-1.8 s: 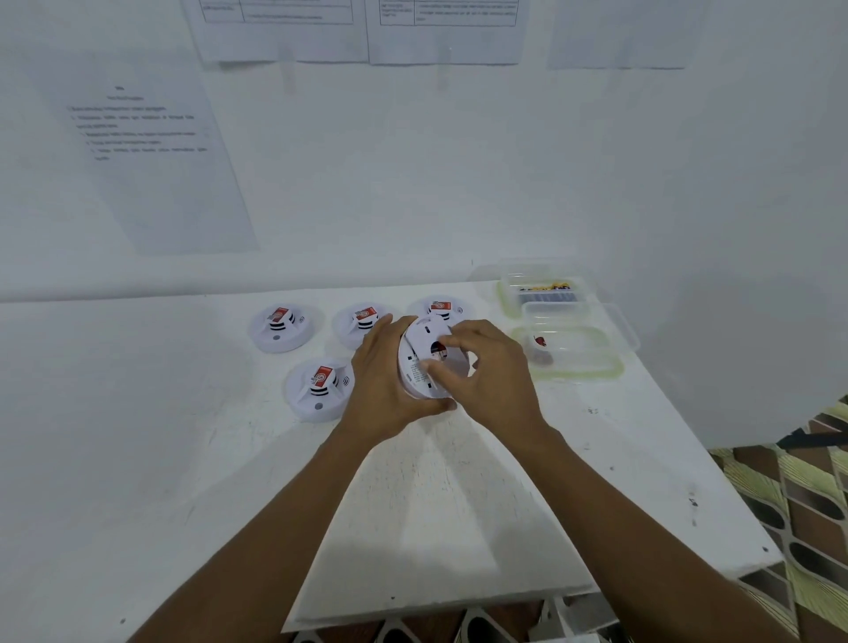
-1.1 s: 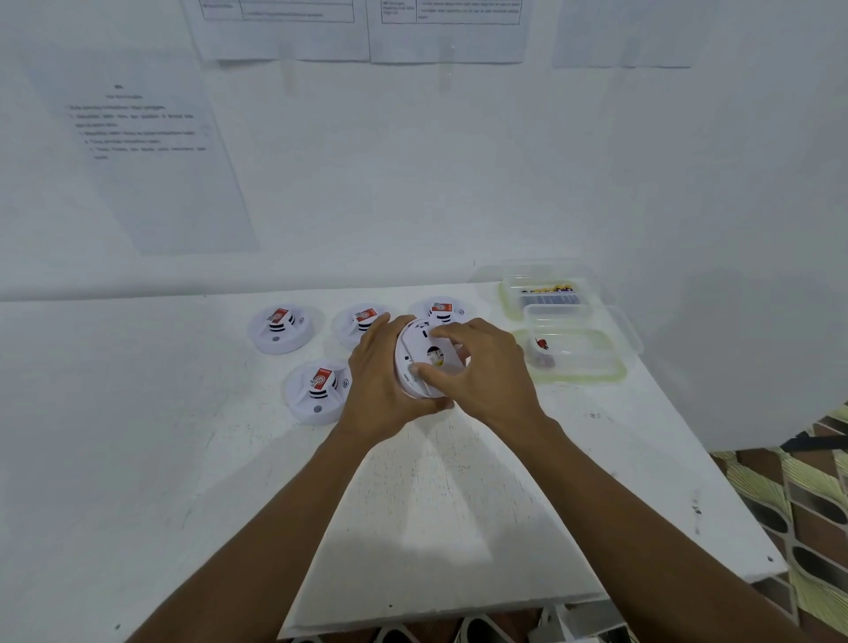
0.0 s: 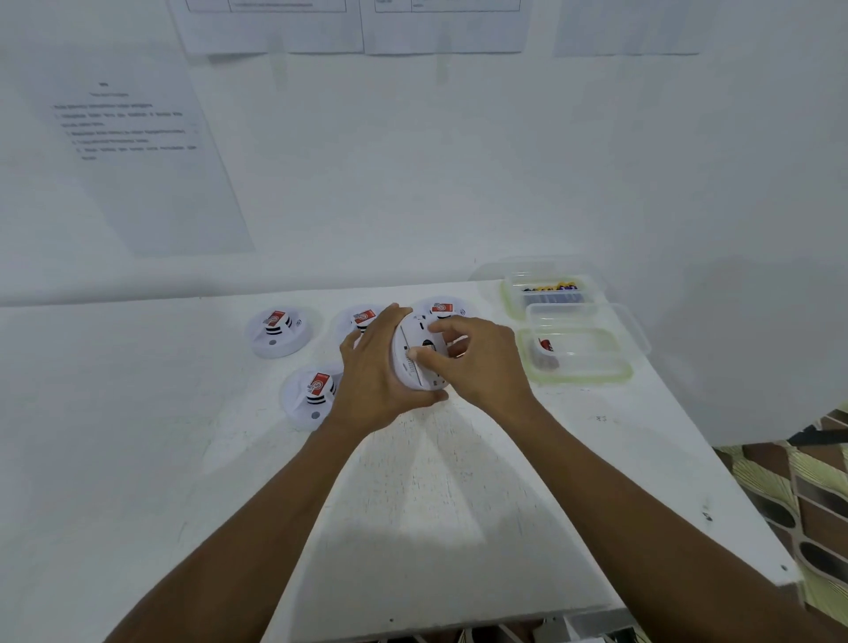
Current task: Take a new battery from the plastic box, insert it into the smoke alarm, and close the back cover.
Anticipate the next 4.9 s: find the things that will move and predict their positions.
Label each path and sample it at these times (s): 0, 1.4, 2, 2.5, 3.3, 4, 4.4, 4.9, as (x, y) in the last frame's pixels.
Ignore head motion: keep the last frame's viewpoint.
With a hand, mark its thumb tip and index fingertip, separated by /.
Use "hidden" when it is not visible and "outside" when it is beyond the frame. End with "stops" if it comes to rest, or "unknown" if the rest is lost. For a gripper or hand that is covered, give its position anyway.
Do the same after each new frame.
white round smoke alarm: (420, 353) (426, 340) (424, 341) (439, 329) (441, 342) (444, 364) stops
white plastic back cover: (427, 349) (434, 336) (433, 337) (447, 321) hidden hidden hidden hidden
left hand: (453, 381)/(415, 310) (459, 359)/(427, 302) (445, 354)/(413, 317) (458, 366)/(433, 294) (412, 338)/(411, 313) (430, 370)/(420, 332) (430, 375)/(420, 338) (428, 377)/(420, 342)
right hand: (409, 347)/(428, 325) (409, 332)/(436, 297) (414, 325)/(437, 304) (430, 320)/(431, 308) (456, 350)/(466, 311) (446, 386)/(458, 338) (447, 389)/(458, 343) (447, 391)/(457, 346)

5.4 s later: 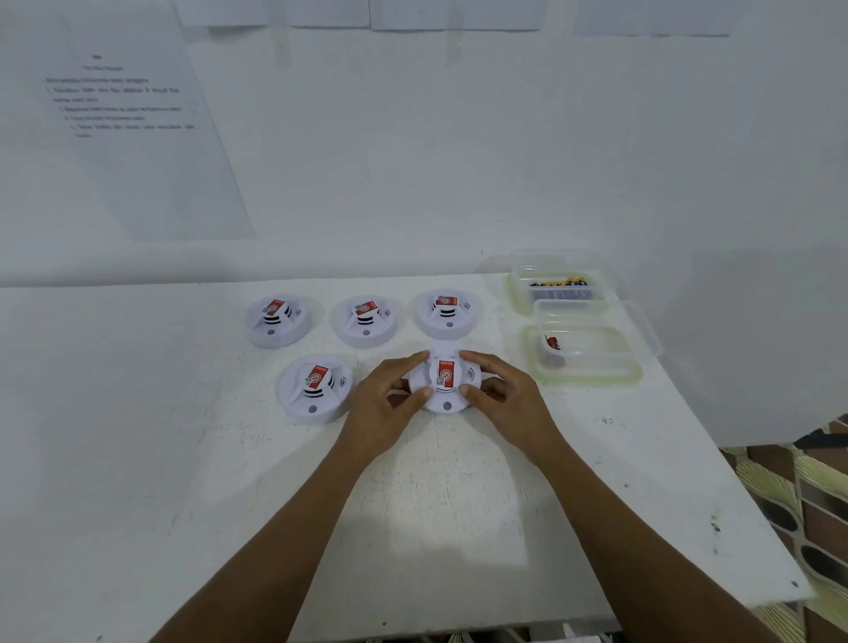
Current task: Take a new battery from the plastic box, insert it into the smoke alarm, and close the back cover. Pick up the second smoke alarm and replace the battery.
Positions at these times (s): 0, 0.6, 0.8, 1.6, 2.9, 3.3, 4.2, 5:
left hand: (428, 386)/(421, 351) (429, 393)/(424, 356) (431, 394)/(425, 354) (434, 398)/(425, 355) (435, 399)/(427, 354) (437, 400)/(427, 358) (330, 417)/(302, 358) (293, 437)/(271, 345)
right hand: (462, 388)/(462, 355) (464, 391)/(464, 357) (464, 391)/(465, 358) (461, 397)/(465, 358) (461, 397)/(467, 358) (457, 398)/(464, 363) (439, 394)/(437, 366) (331, 385)/(349, 339)

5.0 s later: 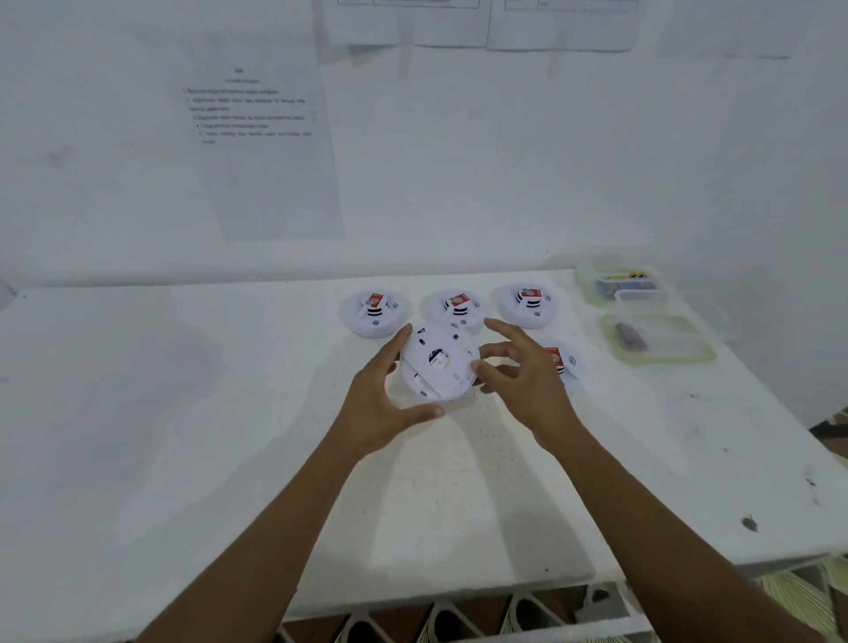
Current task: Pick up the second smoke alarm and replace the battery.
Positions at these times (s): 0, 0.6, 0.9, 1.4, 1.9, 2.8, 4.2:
white round smoke alarm: (439, 362) (461, 375) (447, 371) (431, 368) (371, 372) (416, 366) (651, 324)
white plastic back cover: (439, 359) (460, 373) (449, 365) (435, 363) (459, 378) (455, 389) (455, 389)
blue and yellow battery: hidden hidden hidden hidden (358, 352) (406, 345) (672, 304)
blue and yellow battery: hidden hidden hidden hidden (364, 363) (411, 357) (638, 315)
left hand: (445, 408)/(409, 328) (474, 429)/(456, 340) (468, 417)/(447, 335) (460, 390)/(418, 333) (397, 416)/(367, 338) (432, 411)/(410, 333) (648, 368)/(645, 290)
right hand: (474, 362)/(483, 321) (484, 385)/(477, 348) (438, 387)/(454, 335) (424, 384)/(431, 327) (473, 366)/(456, 336) (438, 356)/(438, 335) (670, 292)/(668, 278)

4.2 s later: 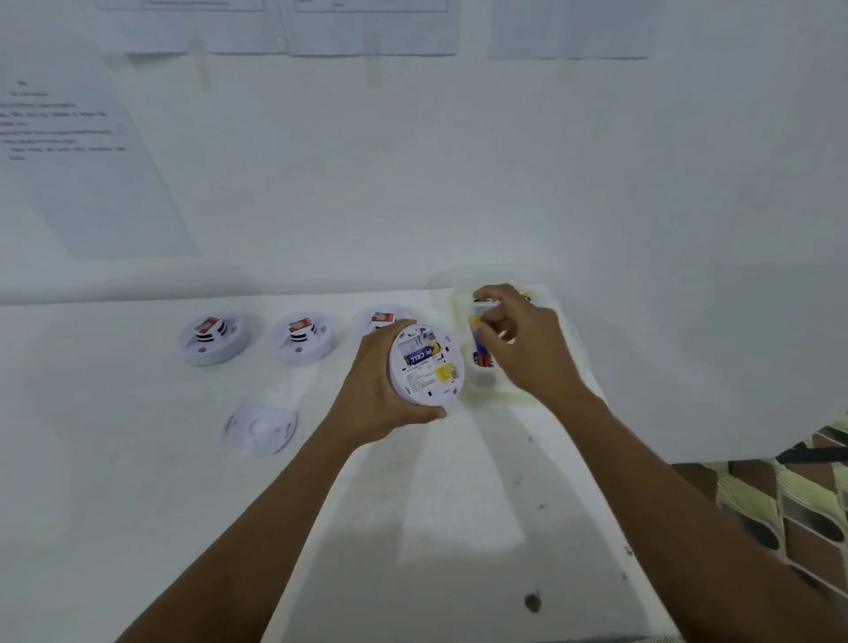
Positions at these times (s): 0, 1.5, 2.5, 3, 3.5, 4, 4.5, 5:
white round smoke alarm: (427, 366) (455, 343) (447, 333) (440, 313) (433, 305) (442, 303) (440, 303) (432, 296)
blue and yellow battery: (423, 354) (451, 334) (506, 359) stops
black battery with white lettering: hidden hidden hidden hidden (484, 302) (458, 283) (439, 298) (428, 285)
left hand: (445, 413)/(429, 325) (482, 372)/(456, 313) (472, 372)/(441, 301) (462, 348)/(433, 281) (456, 338)/(427, 275) (466, 340)/(439, 270) (472, 336)/(447, 272) (454, 331)/(423, 262)
right hand: (478, 326)/(475, 310) (472, 321)/(463, 324) (513, 357)/(511, 354) (502, 280)/(496, 280) (487, 299)/(486, 297) (468, 271)/(472, 268) (454, 285)/(455, 288) (476, 271)/(468, 268)

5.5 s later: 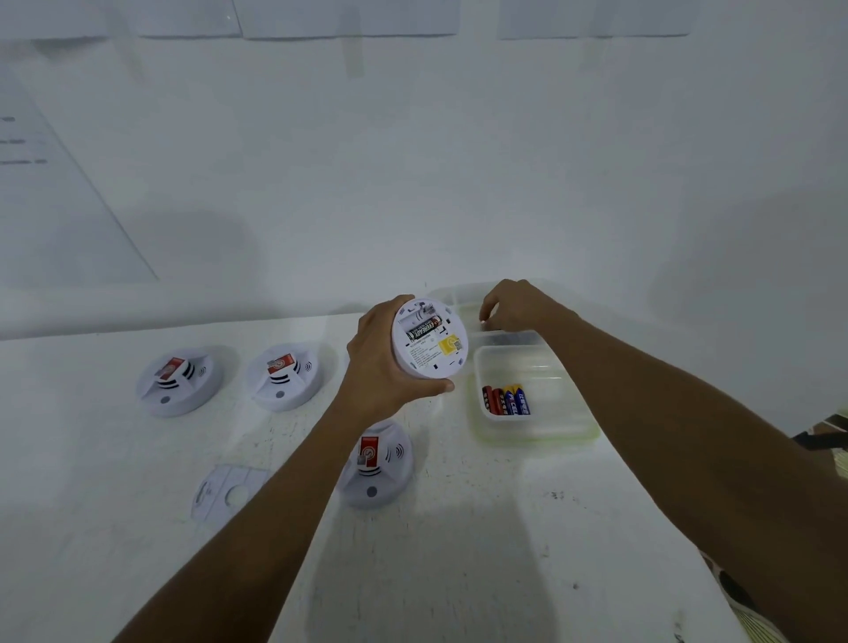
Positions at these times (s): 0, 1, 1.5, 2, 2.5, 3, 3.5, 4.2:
white round smoke alarm: (429, 338) (452, 378) (443, 407) (171, 452) (88, 489) (153, 469) (188, 452) (176, 450)
white plastic back cover: (233, 495) (233, 495) (233, 495) (233, 495) (240, 489) (191, 453) (199, 449) (206, 443)
black battery with white lettering: (424, 327) (448, 364) (435, 398) (165, 439) (81, 476) hidden hidden hidden
black battery with white lettering: hidden (446, 352) (429, 381) (156, 425) (73, 462) hidden hidden hidden
left hand: (457, 384)/(417, 302) (485, 418)/(458, 347) (473, 456)/(441, 367) (196, 518)/(162, 398) (109, 559)/(86, 433) (177, 537)/(159, 413) (216, 508)/(173, 397) (216, 482)/(209, 404)
right hand: (484, 327)/(483, 324) (435, 366)/(448, 324) (439, 370)/(456, 343) (284, 458)/(283, 432) (231, 486)/(224, 450) (192, 455)/(186, 428) (149, 476)/(184, 423) (172, 440)/(190, 415)

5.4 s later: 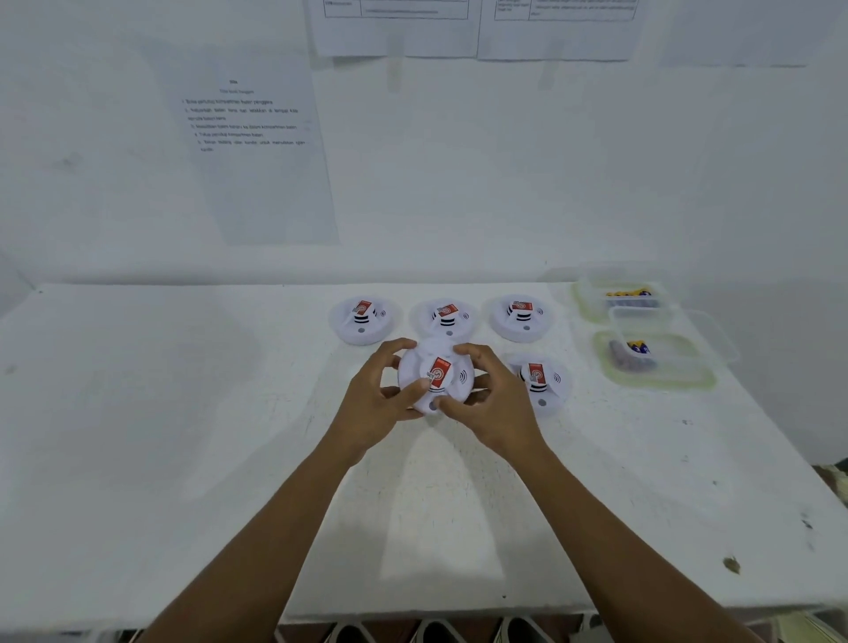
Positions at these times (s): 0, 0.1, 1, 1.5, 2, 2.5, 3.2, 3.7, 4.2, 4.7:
white round smoke alarm: (436, 377) (437, 379) (438, 378) (435, 378) (434, 376) (430, 374) (432, 380) (434, 392) stops
left hand: (427, 379)/(412, 345) (429, 382)/(412, 347) (425, 386)/(418, 348) (421, 387)/(414, 351) (418, 385)/(411, 351) (416, 381)/(408, 348) (417, 389)/(412, 355) (418, 397)/(411, 366) (419, 399)/(413, 367) (422, 404)/(413, 369)
right hand: (435, 398)/(454, 350) (436, 392)/(454, 345) (439, 400)/(457, 357) (434, 398)/(454, 356) (431, 394)/(453, 352) (430, 395)/(449, 355) (434, 400)/(448, 359) (442, 406)/(451, 368) stops

